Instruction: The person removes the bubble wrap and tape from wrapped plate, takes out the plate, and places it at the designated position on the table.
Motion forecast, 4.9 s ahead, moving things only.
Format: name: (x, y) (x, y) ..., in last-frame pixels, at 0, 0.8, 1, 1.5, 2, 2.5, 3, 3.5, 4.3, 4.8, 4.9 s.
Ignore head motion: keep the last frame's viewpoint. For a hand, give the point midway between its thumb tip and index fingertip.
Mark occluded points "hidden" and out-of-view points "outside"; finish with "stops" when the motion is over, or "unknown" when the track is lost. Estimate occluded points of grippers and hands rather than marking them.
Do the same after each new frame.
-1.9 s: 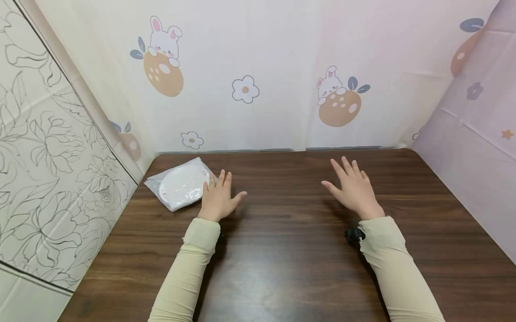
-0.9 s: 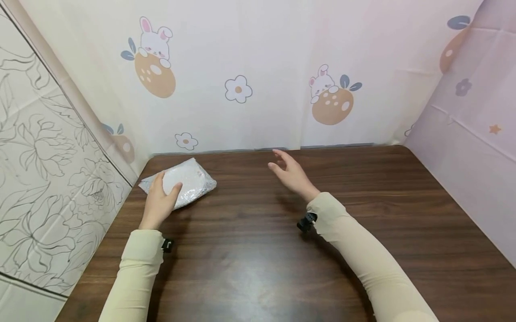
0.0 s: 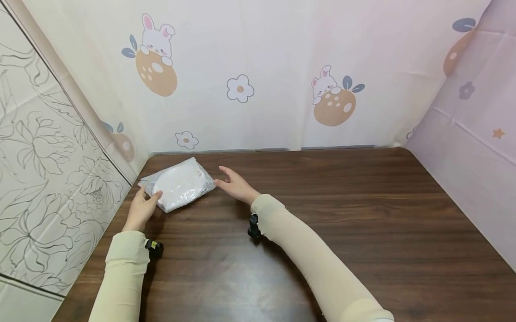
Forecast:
white patterned plate: (179, 184) (180, 185) (181, 185) (189, 186) (198, 187) (205, 187) (217, 189) (231, 189) (251, 191) (260, 191) (263, 191)
clear bubble wrap sheet: (178, 183) (180, 184) (181, 184) (188, 185) (197, 187) (205, 187) (217, 188) (230, 189) (250, 191) (260, 191) (262, 191)
left hand: (159, 188) (165, 196) (169, 197) (178, 201) (186, 205) (194, 205) (207, 204) (220, 201) (237, 202) (246, 203) (248, 203)
right hand: (223, 173) (215, 182) (217, 182) (225, 184) (235, 185) (244, 187) (257, 188) (273, 191) (294, 191) (304, 192) (306, 193)

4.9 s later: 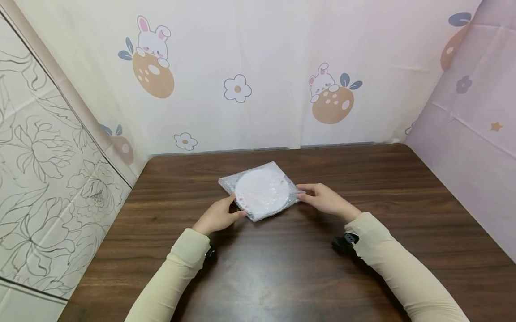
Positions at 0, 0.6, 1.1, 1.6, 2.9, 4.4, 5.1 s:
white patterned plate: (262, 191) (275, 193) stops
clear bubble wrap sheet: (261, 191) (274, 193) stops
left hand: (248, 203) (259, 208) (262, 207) (270, 200) unknown
right hand: (305, 191) (319, 193) (324, 192) (319, 187) (303, 212) (305, 216) (308, 217)

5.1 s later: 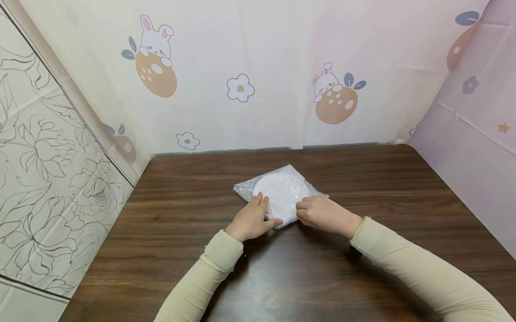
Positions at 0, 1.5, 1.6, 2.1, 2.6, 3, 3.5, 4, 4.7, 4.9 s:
right hand: (311, 218) (306, 212) (306, 212) (305, 210) (305, 205) (303, 202) (299, 199) (297, 195) (289, 187) (293, 188)

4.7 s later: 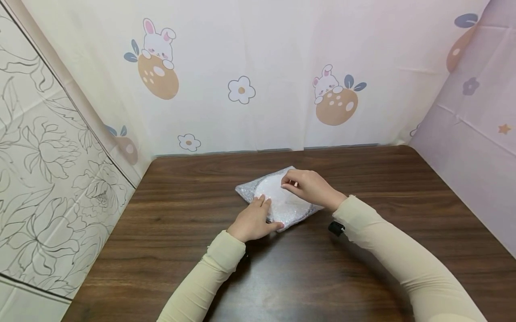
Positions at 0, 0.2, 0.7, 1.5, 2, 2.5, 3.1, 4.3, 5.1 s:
clear bubble wrap sheet: (280, 197) (280, 197) (280, 196) (279, 196) (279, 196) (280, 197) (281, 196) (272, 188) (273, 188)
right hand: (291, 188) (294, 189) (306, 190) (314, 195) (310, 199) stops

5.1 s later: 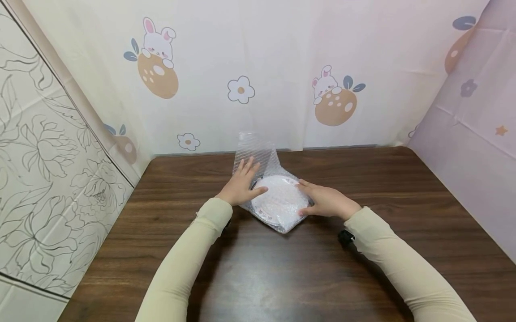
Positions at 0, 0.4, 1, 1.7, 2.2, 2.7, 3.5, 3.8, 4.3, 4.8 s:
left hand: (271, 175) (269, 175) (268, 178) (262, 167) (272, 193) (274, 207) stops
right hand: (306, 199) (307, 199) (307, 200) (307, 198) (307, 199) (307, 198) (306, 195) (306, 186) (314, 179) (323, 168)

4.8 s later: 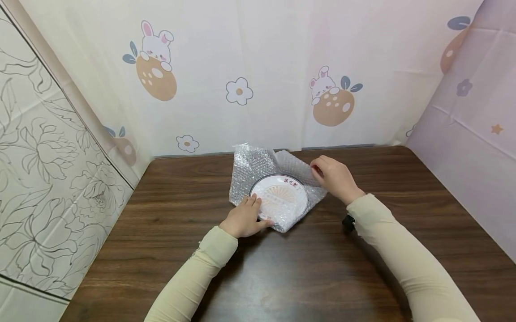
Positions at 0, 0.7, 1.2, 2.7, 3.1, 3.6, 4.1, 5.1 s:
right hand: (321, 168) (330, 162) (333, 165) (333, 159) (320, 168) (308, 185) stops

